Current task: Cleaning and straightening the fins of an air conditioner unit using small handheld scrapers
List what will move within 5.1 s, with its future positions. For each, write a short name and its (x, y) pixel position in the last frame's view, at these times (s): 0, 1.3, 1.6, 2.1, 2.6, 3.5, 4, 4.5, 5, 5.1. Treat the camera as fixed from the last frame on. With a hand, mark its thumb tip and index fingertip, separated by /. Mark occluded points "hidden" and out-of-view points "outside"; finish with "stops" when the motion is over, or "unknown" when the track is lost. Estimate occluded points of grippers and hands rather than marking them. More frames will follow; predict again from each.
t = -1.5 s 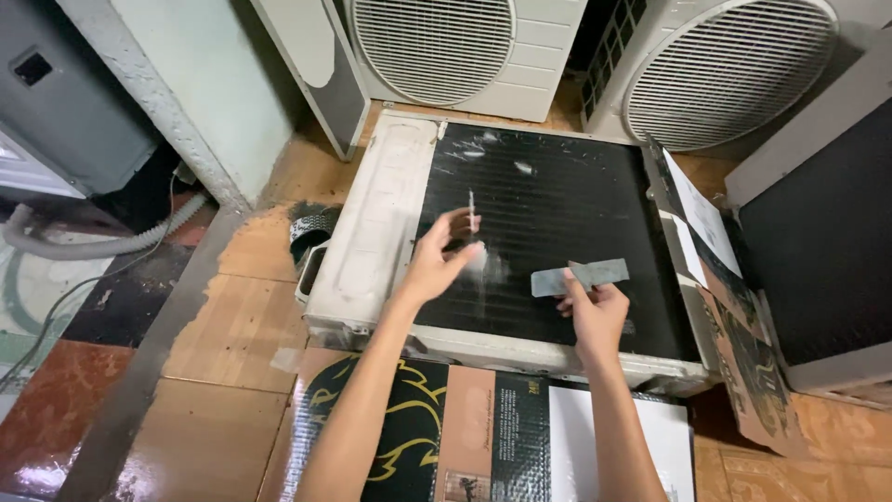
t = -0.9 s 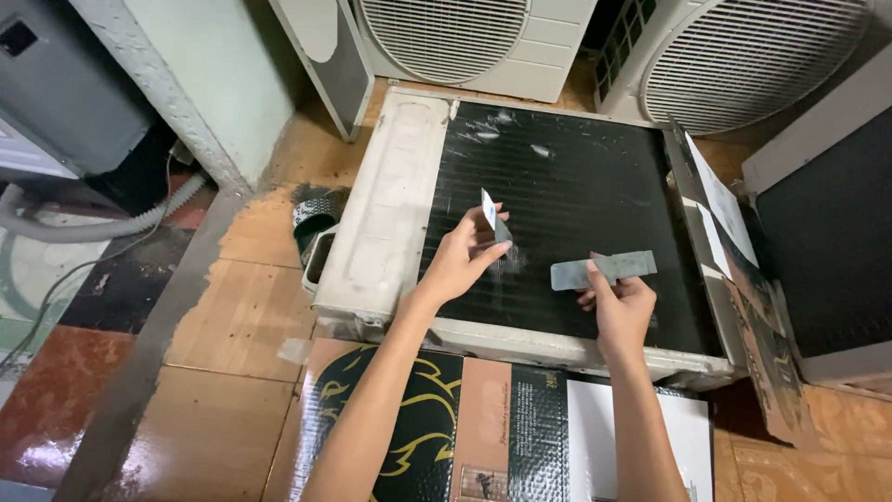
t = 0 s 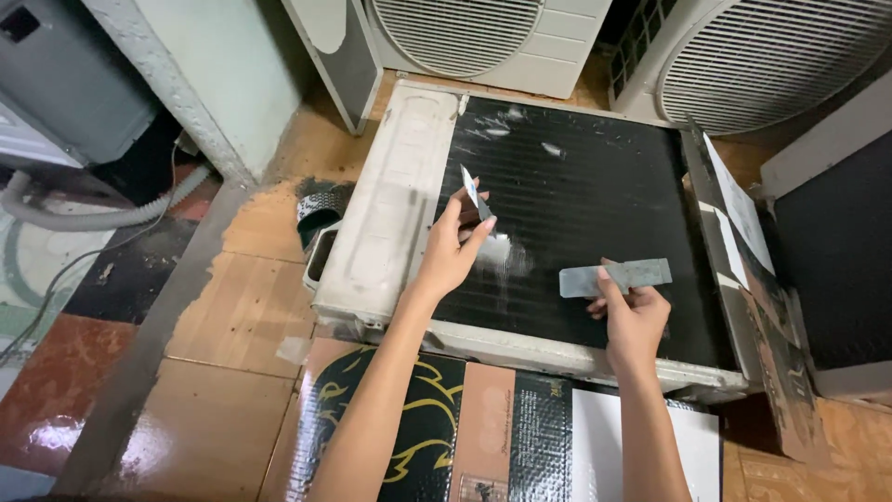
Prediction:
metal scraper with white and blue label: (475, 197) (472, 196) (474, 199) (476, 198) (478, 200) (489, 215) (491, 223) (491, 232) (488, 241) (487, 243)
left hand: (492, 219)/(479, 183) (483, 220)/(472, 184) (484, 222)/(475, 185) (483, 223)/(478, 184) (489, 224)/(479, 185) (508, 245)/(499, 206) (508, 253)/(499, 216) (507, 261)/(498, 227) (508, 267)/(494, 233) (508, 268)/(493, 234)

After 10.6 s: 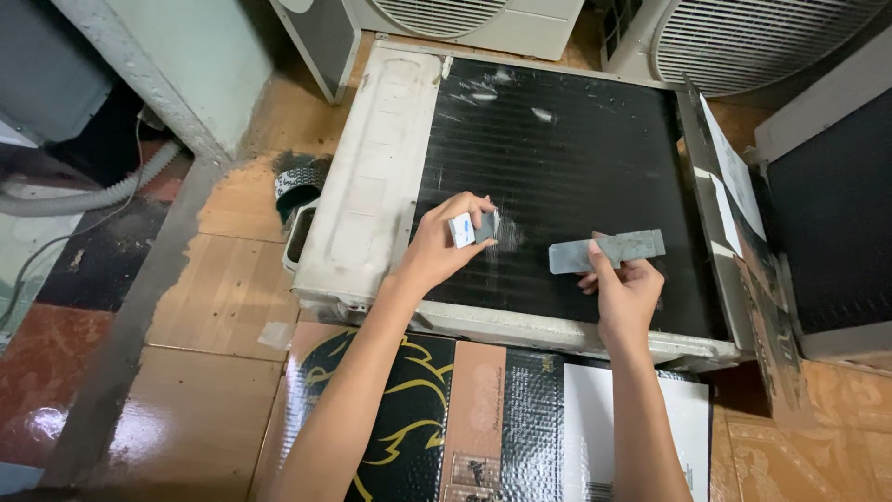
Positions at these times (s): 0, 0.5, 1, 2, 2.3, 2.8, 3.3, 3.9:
metal scraper with white and blue label: (472, 229) (467, 197) (478, 181) (483, 178) (493, 175) (508, 177) (497, 180) (517, 188)
left hand: (495, 243)/(476, 230) (496, 214)/(474, 188) (497, 204)/(490, 162) (499, 210)/(482, 143) (503, 212)/(493, 145) (514, 217)/(512, 175) (509, 218)/(506, 181) (518, 223)/(515, 185)

